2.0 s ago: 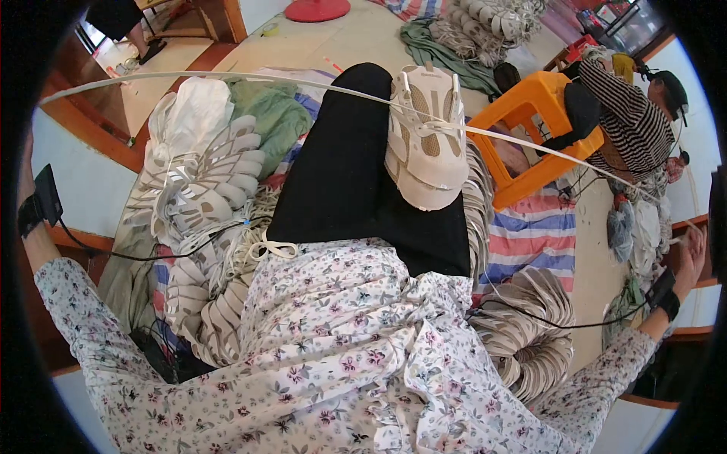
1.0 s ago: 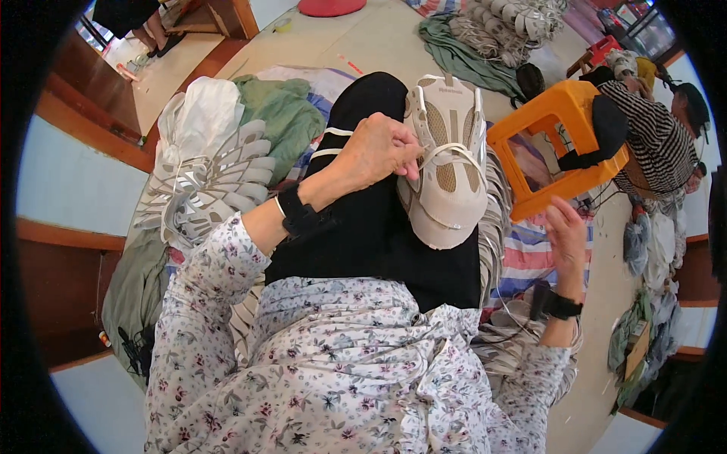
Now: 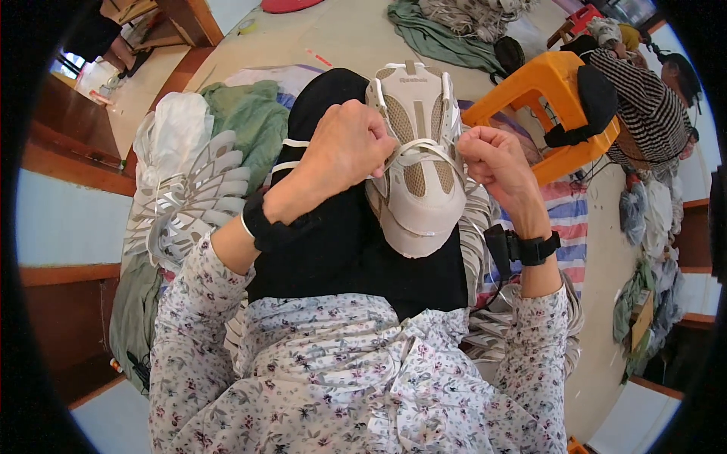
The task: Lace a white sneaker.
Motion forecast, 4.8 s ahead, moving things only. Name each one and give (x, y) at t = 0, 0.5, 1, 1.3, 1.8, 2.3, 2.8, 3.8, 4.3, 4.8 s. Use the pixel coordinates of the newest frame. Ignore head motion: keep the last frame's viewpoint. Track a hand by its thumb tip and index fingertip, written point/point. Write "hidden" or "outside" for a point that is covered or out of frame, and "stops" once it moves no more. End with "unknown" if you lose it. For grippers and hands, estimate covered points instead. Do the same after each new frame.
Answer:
white sneaker upper: (415, 159) (415, 159) (414, 168) (419, 154) (438, 171) (441, 142) (429, 153) (421, 158) (421, 160) (415, 159)
white flat shoelace: (419, 148) (419, 150) (419, 159) (423, 143) (445, 153) (444, 128) (429, 143) (428, 147) (419, 142) (409, 140)
left hand: (388, 143)/(376, 151) (376, 135)/(386, 125) (388, 156)/(391, 142) (394, 149)/(396, 135) (424, 155)/(426, 142) (423, 144)/(424, 128) (407, 145)/(409, 131) (436, 129)/(444, 136) (348, 50)/(357, 58) (215, 80)/(224, 78)
right hand: (462, 142)/(464, 146) (462, 134)/(465, 137) (461, 150)/(463, 146) (449, 138)/(441, 119) (463, 138)/(473, 144) (465, 113)/(467, 106) (421, 126)/(420, 125) (454, 115)/(457, 114) (521, 107)/(523, 105) (439, 147)/(443, 143)

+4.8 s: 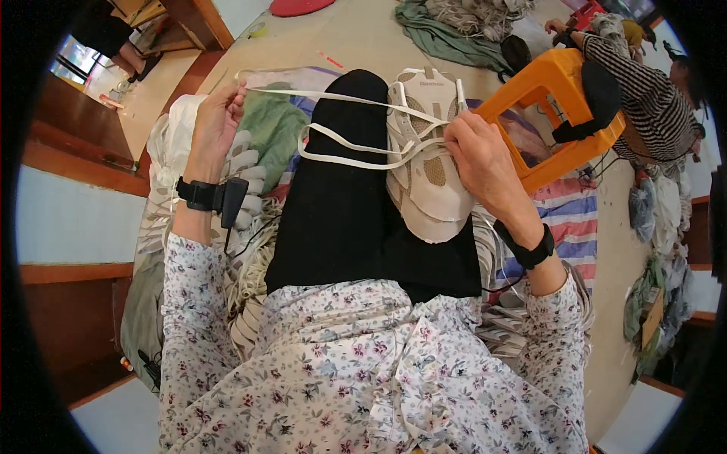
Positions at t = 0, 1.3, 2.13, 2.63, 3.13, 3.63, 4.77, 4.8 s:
left hand: (233, 83)/(241, 81) (159, 102)/(162, 99) (41, 165)/(43, 153) (389, 168)/(392, 166) (389, 137)/(381, 160) (386, 145)/(383, 146) (421, 116)/(414, 109) (421, 115)/(413, 110)
right hand: (452, 145)/(455, 141) (450, 135)/(460, 153) (455, 128)/(458, 125) (456, 117)/(455, 118) (458, 112)/(457, 116) (517, 96)/(514, 96) (462, 149)/(459, 134) (462, 149)/(459, 134)

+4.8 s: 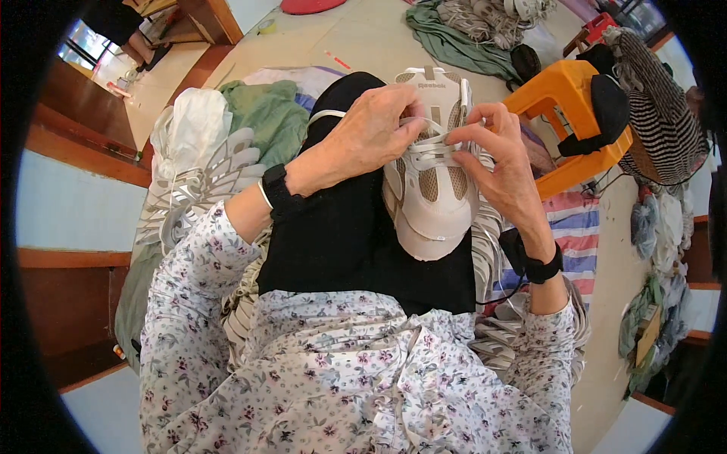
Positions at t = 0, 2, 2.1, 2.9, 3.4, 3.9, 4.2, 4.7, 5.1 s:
white flat shoelace: (431, 144) (431, 137) (431, 138) (434, 141) (436, 137) (425, 162) (436, 127) (433, 134) (426, 138)
left hand: (421, 121)/(413, 114) (397, 120)/(386, 117) (392, 119)/(381, 117) (329, 132)/(321, 149) (81, 170)/(83, 161) (37, 171)/(38, 152) (241, 78)/(262, 74) (395, 135)/(393, 147) (390, 135)/(383, 142)
right hand: (462, 158)/(460, 142) (466, 119)/(464, 116) (466, 119)/(465, 114) (487, 134)/(483, 138) (555, 175)/(554, 178) (647, 255)/(650, 242) (641, 298)/(640, 294) (574, 248)/(575, 242) (505, 164)/(501, 157)

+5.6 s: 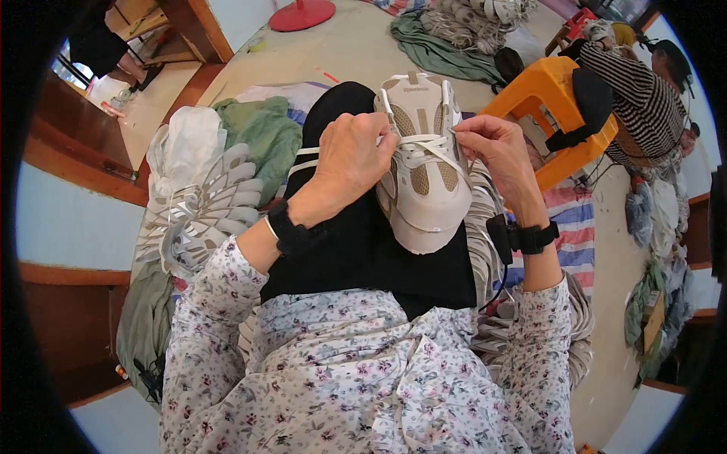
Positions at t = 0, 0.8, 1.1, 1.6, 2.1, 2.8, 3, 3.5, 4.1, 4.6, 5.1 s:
white flat shoelace: (425, 144) (429, 146) (439, 144) (442, 147) (436, 148) (430, 144) (428, 149) (420, 144) (422, 136) stops
left hand: (389, 134)/(380, 137) (404, 133)/(395, 135) (413, 131)/(408, 132) (411, 133)/(406, 136) (407, 137)/(400, 142) (441, 109)/(454, 108) (463, 134)/(468, 143) (231, 71)/(244, 69) (178, 105)/(188, 100) (150, 115)/(158, 113) (145, 105)/(151, 99)
right hand: (461, 134)/(458, 130) (457, 127)/(451, 121) (463, 120)/(468, 119) (466, 130)/(470, 129) (435, 121)/(434, 121) (474, 90)/(476, 87) (490, 95)/(491, 93) (477, 144)/(480, 132) (467, 133)/(461, 131) (451, 147)/(455, 151) (456, 128)/(453, 121)

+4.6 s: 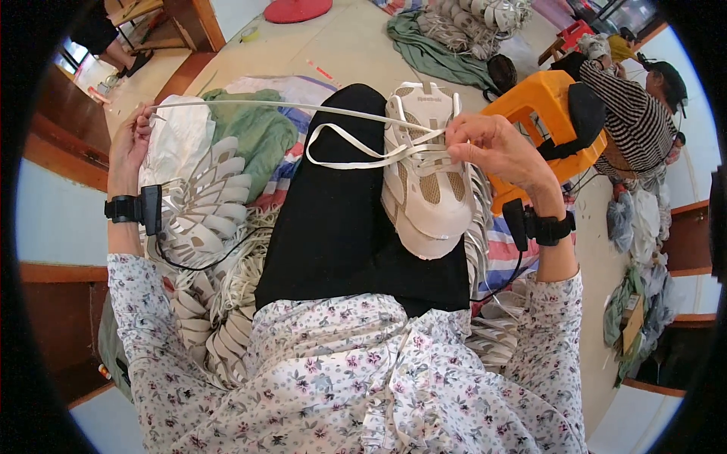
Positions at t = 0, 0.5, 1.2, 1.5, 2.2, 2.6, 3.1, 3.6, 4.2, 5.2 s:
left hand: (139, 103)/(147, 101) (134, 92)/(140, 86) (378, 154)/(373, 171) (380, 155)/(377, 164) (384, 126)/(376, 132) (390, 131)/(380, 141) (350, 119)/(343, 131) (354, 116)/(346, 135) (348, 132)/(342, 149) (55, 153)/(59, 134)
right hand: (452, 155)/(454, 158) (456, 136)/(453, 128) (457, 129)/(456, 129) (539, 101)/(534, 95) (460, 147)/(458, 135) (454, 155)/(457, 152) (454, 141)/(455, 134) (466, 117)/(466, 113) (450, 141)/(453, 135) (616, 236)/(617, 230)

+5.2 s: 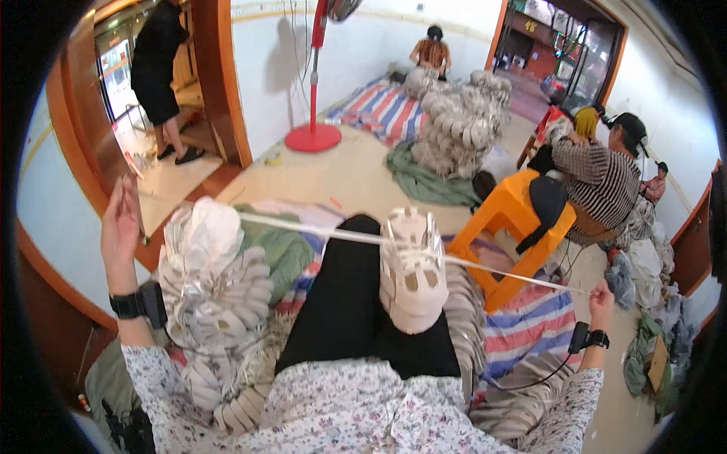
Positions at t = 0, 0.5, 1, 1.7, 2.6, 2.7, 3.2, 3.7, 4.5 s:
left hand: (115, 192)/(120, 180) (372, 233)/(374, 240) (383, 250)/(380, 258) (387, 245)/(378, 247) (392, 249)/(385, 250) (395, 246)/(387, 250) (393, 248)/(392, 254) (392, 250)/(391, 257) (396, 229)/(397, 231)
right hand: (600, 288)/(600, 283) (576, 315)/(574, 314) (476, 262)/(473, 263) (438, 242)/(439, 246) (430, 244)/(428, 241) (431, 243)/(430, 241) (435, 245)/(435, 240) (408, 241)/(406, 241) (431, 233)/(433, 230)

